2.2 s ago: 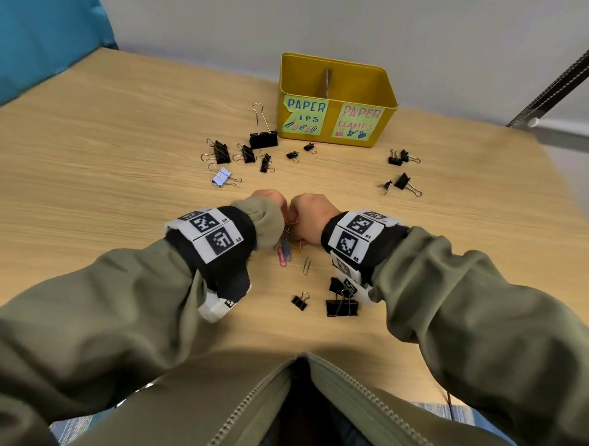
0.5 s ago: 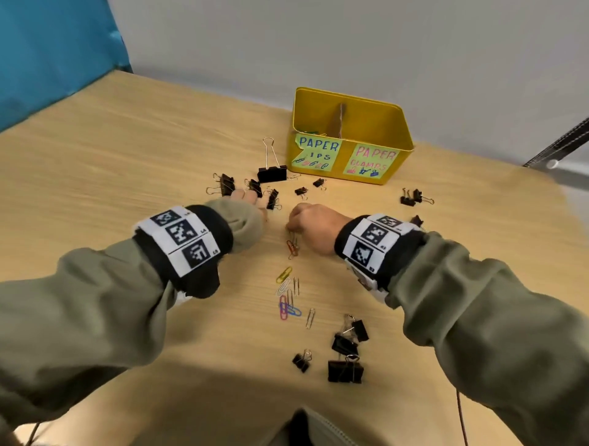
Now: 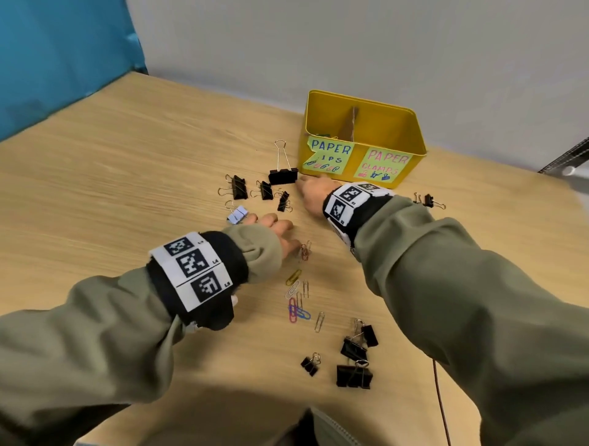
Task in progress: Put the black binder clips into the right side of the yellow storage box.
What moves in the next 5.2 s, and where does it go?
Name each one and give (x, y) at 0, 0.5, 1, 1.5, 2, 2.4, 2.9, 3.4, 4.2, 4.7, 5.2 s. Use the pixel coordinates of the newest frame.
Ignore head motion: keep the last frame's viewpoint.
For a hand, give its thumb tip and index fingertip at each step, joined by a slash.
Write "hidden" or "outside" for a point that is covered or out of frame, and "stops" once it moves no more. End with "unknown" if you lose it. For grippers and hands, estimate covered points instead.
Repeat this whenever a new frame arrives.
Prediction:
bunch of mixed paper clips: (297, 301) (297, 301) (301, 302) (304, 292) (283, 265) hidden hidden hidden hidden hidden hidden
bunch of silver paper clips: hidden hidden hidden hidden (319, 299) (319, 299) (316, 298) (312, 298) (317, 300) (329, 303) (334, 275)
left hand: (278, 258)/(294, 238) (277, 252)/(280, 243) (302, 324)/(291, 261) (293, 285)/(288, 277) (281, 269)/(292, 268) (306, 251)/(293, 273) (303, 318)/(297, 292) (301, 302)/(292, 296) (292, 263)/(301, 273) (312, 297)/(309, 289) (313, 295)/(302, 284)
right hand: (314, 195)/(302, 184) (329, 238)/(301, 219) (309, 323)/(302, 266) (309, 288)/(309, 279) (335, 266)/(329, 264) (339, 226)/(356, 249) (325, 306)/(319, 282) (319, 299)/(322, 293) (347, 265)/(337, 274) (332, 303)/(334, 299) (334, 280)/(336, 280)

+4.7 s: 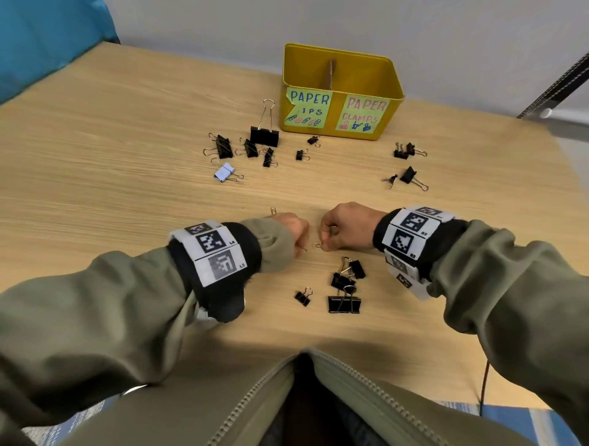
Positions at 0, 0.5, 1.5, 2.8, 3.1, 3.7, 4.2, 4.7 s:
bunch of silver paper clips: (318, 245) (319, 214) hidden hidden hidden hidden hidden hidden
bunch of black binder clips: (345, 289) (345, 289) (345, 289) (345, 289) (345, 289) (355, 286) (365, 255) (353, 161)
left hand: (301, 242)/(299, 237) (302, 239)/(292, 233) (277, 214)/(279, 207) outside/(296, 39) (330, 102)/(321, 106) (326, 303)/(344, 258) (319, 238)/(325, 232) (266, 152)/(276, 140)
right hand: (321, 245)/(323, 243) (321, 223)/(322, 221) (299, 241)/(299, 234) (311, 22)/(319, 43) (322, 127)/(313, 105) (337, 306)/(345, 260) (348, 256)/(347, 235) (338, 160)/(338, 148)

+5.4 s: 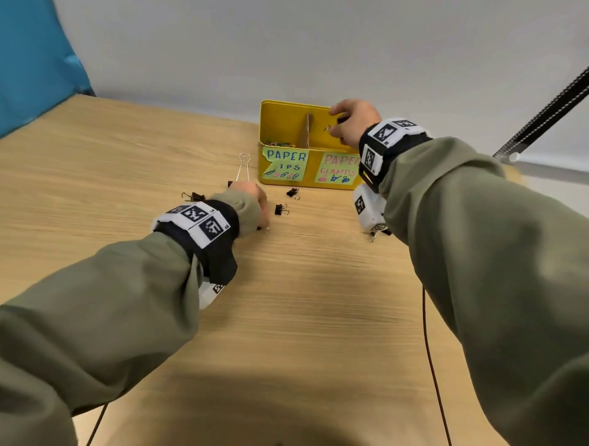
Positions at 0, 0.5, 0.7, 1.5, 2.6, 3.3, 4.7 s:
medium black binder clip: (197, 197) (197, 197) (197, 197) (197, 197) hidden (217, 214) (198, 186)
left hand: (267, 216)/(266, 214) (347, 132)/(349, 124) (333, 194)/(334, 175) (297, 224)/(306, 208) (271, 131)/(262, 126) (228, 247)/(221, 209) (204, 199)/(206, 192)
right hand: (330, 129)/(328, 112) (388, 180)/(391, 175) (356, 213)/(377, 188) (361, 226)/(362, 220) (380, 163)/(387, 172) (290, 246)/(306, 209) (243, 195)/(253, 201)

